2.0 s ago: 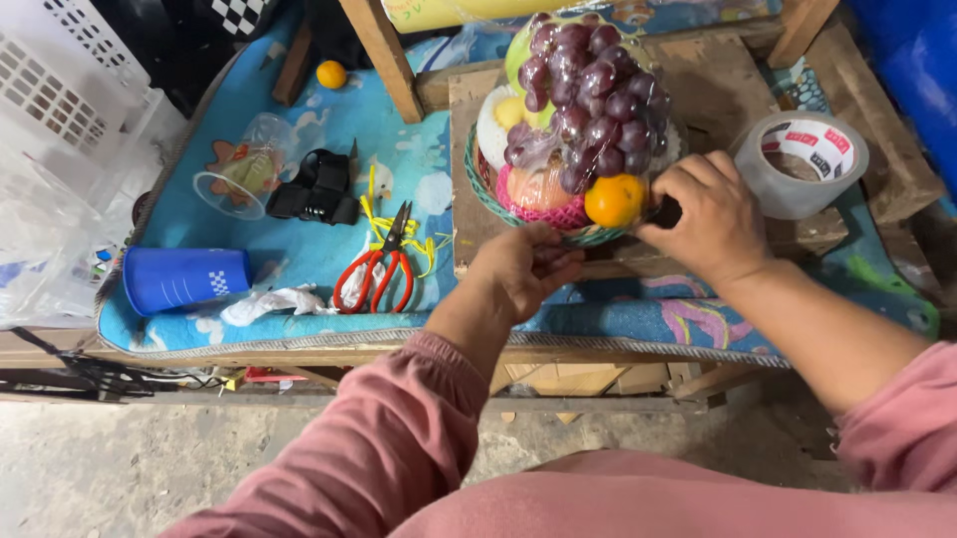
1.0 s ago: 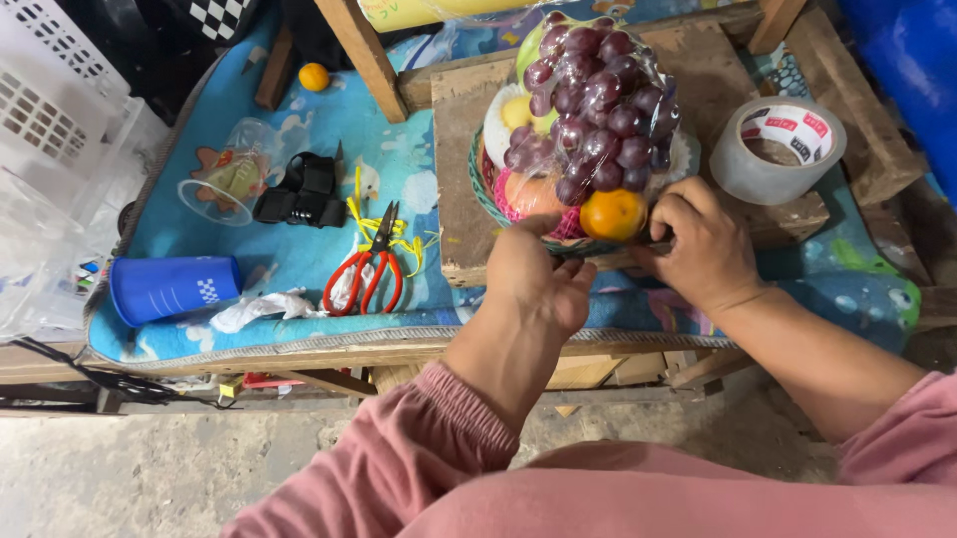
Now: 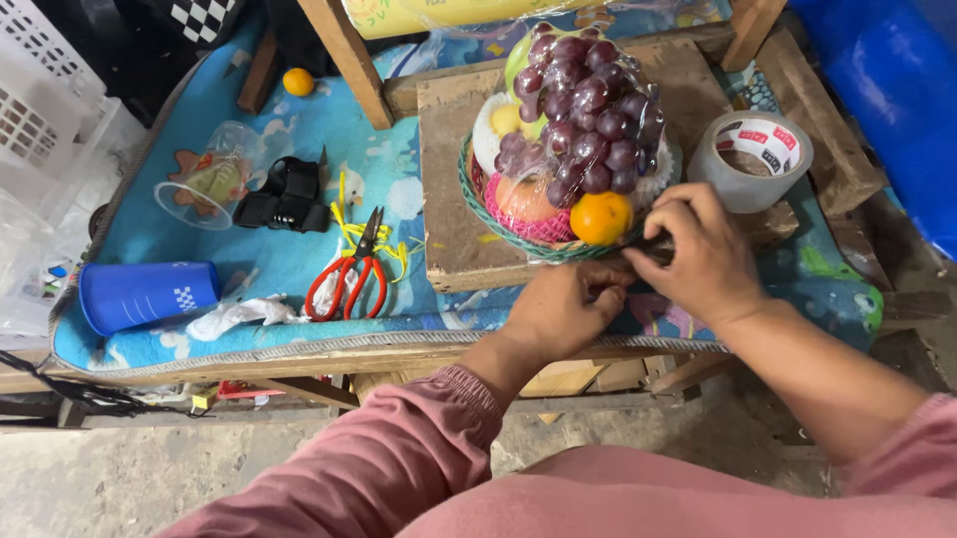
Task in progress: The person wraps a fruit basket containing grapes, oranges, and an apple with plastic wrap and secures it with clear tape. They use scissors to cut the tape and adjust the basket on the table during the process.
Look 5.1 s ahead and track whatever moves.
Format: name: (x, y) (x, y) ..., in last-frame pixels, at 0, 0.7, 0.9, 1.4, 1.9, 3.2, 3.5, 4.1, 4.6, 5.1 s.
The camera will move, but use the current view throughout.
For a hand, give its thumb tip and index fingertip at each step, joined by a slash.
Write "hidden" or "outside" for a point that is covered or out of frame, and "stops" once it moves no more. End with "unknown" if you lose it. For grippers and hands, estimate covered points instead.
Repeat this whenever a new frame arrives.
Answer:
roll of clear tape: (751, 160) (730, 179) (740, 194) (683, 323) (596, 322) (533, 333) (446, 319) hidden hidden hidden
left hand: (619, 293)/(629, 279) (607, 293)/(611, 262) (608, 301)/(612, 285) (619, 234)/(658, 238) (605, 283)/(606, 278) (529, 391)/(536, 297) (461, 377)/(490, 314) (522, 327)/(498, 290) (530, 330)/(512, 285) (534, 327)/(515, 279)
right hand: (640, 253)/(657, 228) (695, 150)/(708, 126) (704, 157)/(705, 148) (737, 207)/(702, 218) (675, 266)/(664, 268) (623, 309)/(618, 303) (670, 267)/(663, 261) (647, 238)/(652, 238) (641, 235)/(648, 241) (624, 275)/(616, 287)

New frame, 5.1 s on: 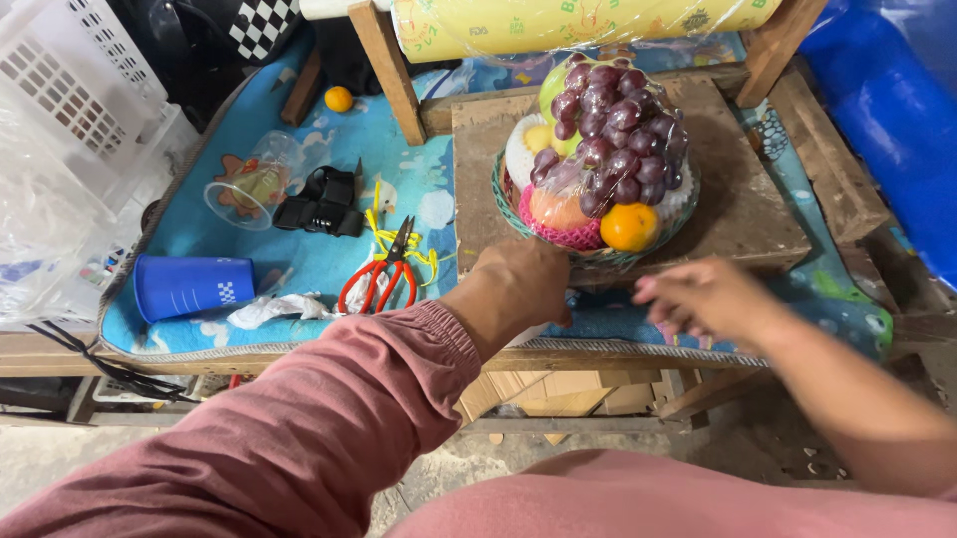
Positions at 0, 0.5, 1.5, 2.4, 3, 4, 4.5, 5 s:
plastic-wrapped fruit basket: (597, 163) (597, 163) (596, 159) (611, 170) (608, 162) (608, 162) (608, 163) (623, 179)
roll of clear tape: hidden (527, 327) (516, 316) (556, 324) (577, 362) (573, 328) (559, 321) (547, 317)
left hand: (569, 329)/(550, 284) (571, 314)/(552, 283) (556, 244)/(534, 260) (520, 216)/(538, 228) (629, 321)/(603, 301) (600, 282)/(586, 257) (507, 184)/(530, 194) (521, 204)/(538, 218)
right hand: (653, 287)/(644, 299) (611, 275)/(595, 283) (569, 280)/(545, 288) (601, 283)/(574, 282) (621, 283)/(594, 289) (611, 291)/(585, 287) (599, 278)/(574, 276) (598, 292)/(571, 285)

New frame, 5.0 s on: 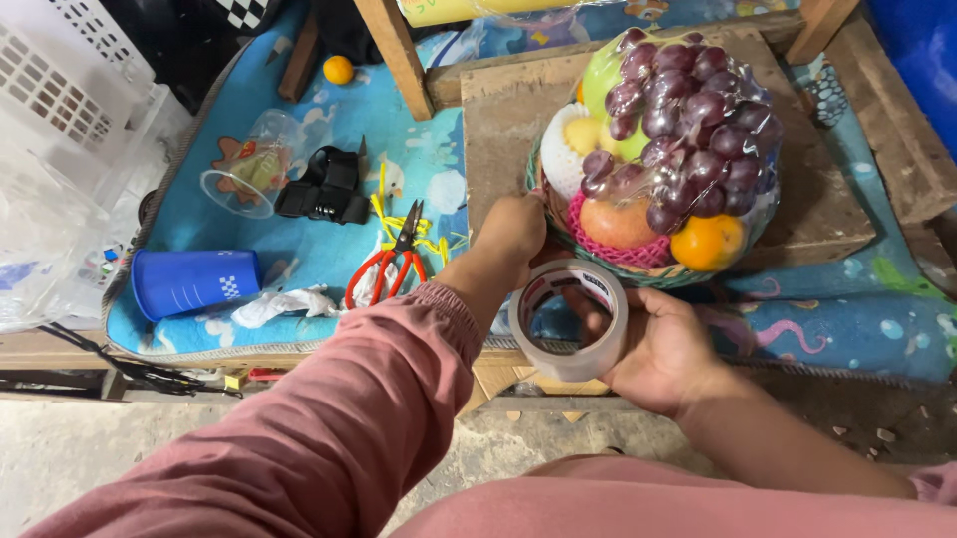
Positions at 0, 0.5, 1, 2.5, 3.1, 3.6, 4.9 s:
plastic-wrapped fruit basket: (653, 161) (651, 166) (661, 147) (671, 132) stops
roll of clear tape: (568, 318) (569, 344) (571, 371) (558, 324) (558, 325) (566, 322) (884, 282)
red-handled scissors: (395, 260) (395, 260) (395, 260) (408, 269) (356, 266) (516, 200) (391, 279)
left hand: (538, 192)/(557, 205) (648, 337)/(662, 320) (658, 307)/(628, 296) (416, 270)/(395, 267) (356, 271)/(339, 276) (505, 209)/(488, 214) (396, 304)/(370, 274)
right hand: (625, 292)/(594, 283) (641, 311)/(614, 305) (617, 324)/(589, 321) (583, 272)/(560, 274) (591, 253)/(570, 278) (590, 251)/(577, 275) (802, 262)/(809, 244)

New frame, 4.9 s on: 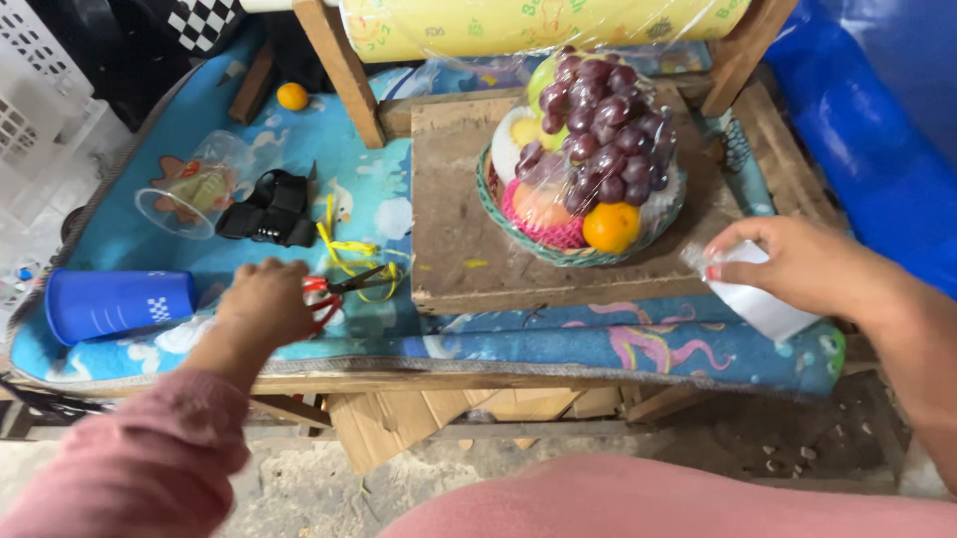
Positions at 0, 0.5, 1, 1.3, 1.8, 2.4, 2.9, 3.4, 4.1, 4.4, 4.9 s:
plastic-wrapped fruit basket: (583, 161) (583, 161) (587, 177) (583, 174) (577, 175) (559, 168) (553, 176) (533, 150) (553, 163) (567, 196) (584, 193)
roll of clear tape: (763, 291) (751, 219) (758, 224) stops
red-handled scissors: (329, 290) (323, 272) (310, 289) stops
left hand: (332, 314)/(307, 283) (325, 292)/(317, 295) (526, 265)/(520, 267) (505, 232)/(519, 255) (477, 129)/(501, 143) (481, 130)/(465, 103) (505, 69)/(531, 104) (486, 198)/(466, 185) (471, 117)/(468, 126) (502, 188)/(468, 186) (477, 194)/(477, 196)
right hand: (698, 275)/(706, 260) (724, 228)/(722, 208) (665, 245)/(668, 213) (695, 153)/(681, 157) (659, 109)/(627, 125) (667, 82)/(649, 95) (639, 186)/(596, 216) (597, 64)/(585, 80) (630, 131)/(602, 149) (647, 142)/(618, 164) (676, 192)/(663, 164)

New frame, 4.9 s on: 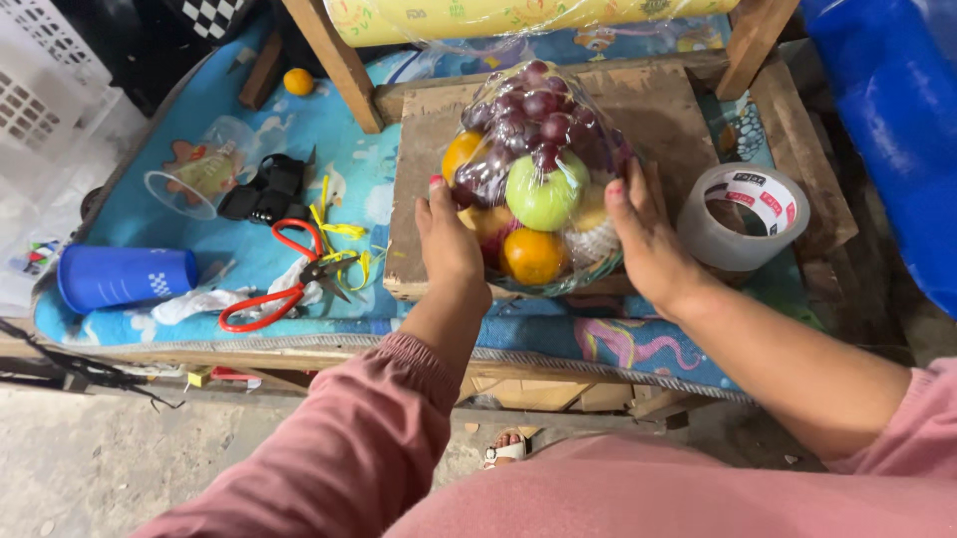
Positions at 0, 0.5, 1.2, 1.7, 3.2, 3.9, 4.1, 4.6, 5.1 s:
left hand: (431, 185)/(442, 186) (505, 298)/(509, 299) (567, 292)/(572, 299) (571, 290)/(580, 303) (563, 299)/(563, 301) (562, 311)/(562, 316) (558, 310)/(564, 314) (560, 310)/(576, 312) (561, 303)/(561, 319)
right hand: (628, 184)/(631, 153) (591, 292)/(588, 306) (577, 286)/(603, 272) (593, 280)/(604, 272) (606, 297)/(612, 291) (593, 281)/(596, 299) (584, 290)/(585, 306) (574, 298)/(581, 311) (593, 293)/(596, 306)

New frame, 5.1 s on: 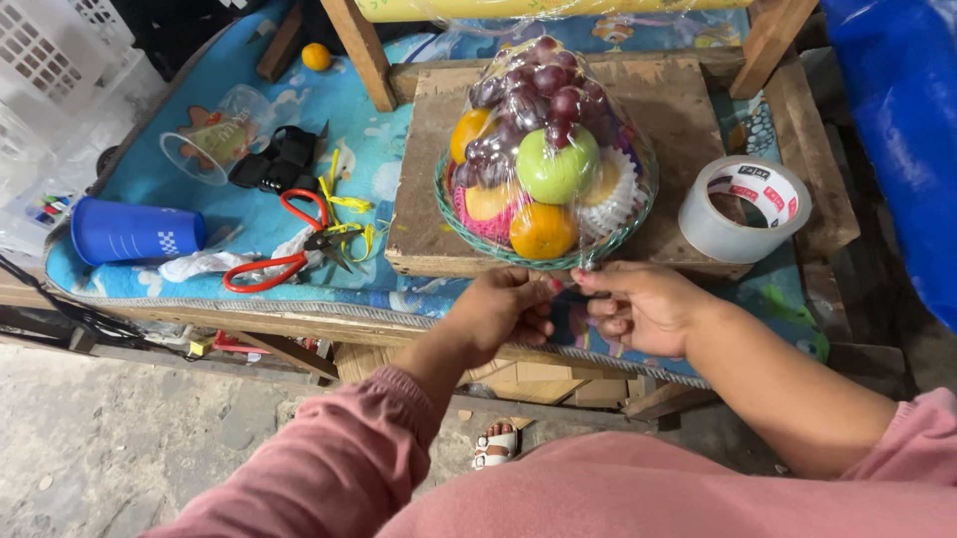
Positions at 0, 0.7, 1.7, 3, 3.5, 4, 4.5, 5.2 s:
roll of clear tape: (745, 208) (745, 208) (745, 208) (741, 224) (761, 237) (611, 292) (534, 300) (525, 313)
left hand: (554, 281)/(553, 298) (594, 279)/(612, 282) (579, 265)/(602, 267) (585, 283)/(595, 256) (587, 288)/(593, 256) (618, 312)/(608, 310) (558, 343)/(537, 322) (541, 335)/(517, 331)
right hand: (586, 273)/(588, 287) (594, 271)/(595, 276) (596, 251)/(601, 263) (698, 204)/(700, 201) (742, 227)/(776, 130) (640, 262)/(631, 230) (577, 329)/(585, 278) (543, 323)/(559, 286)

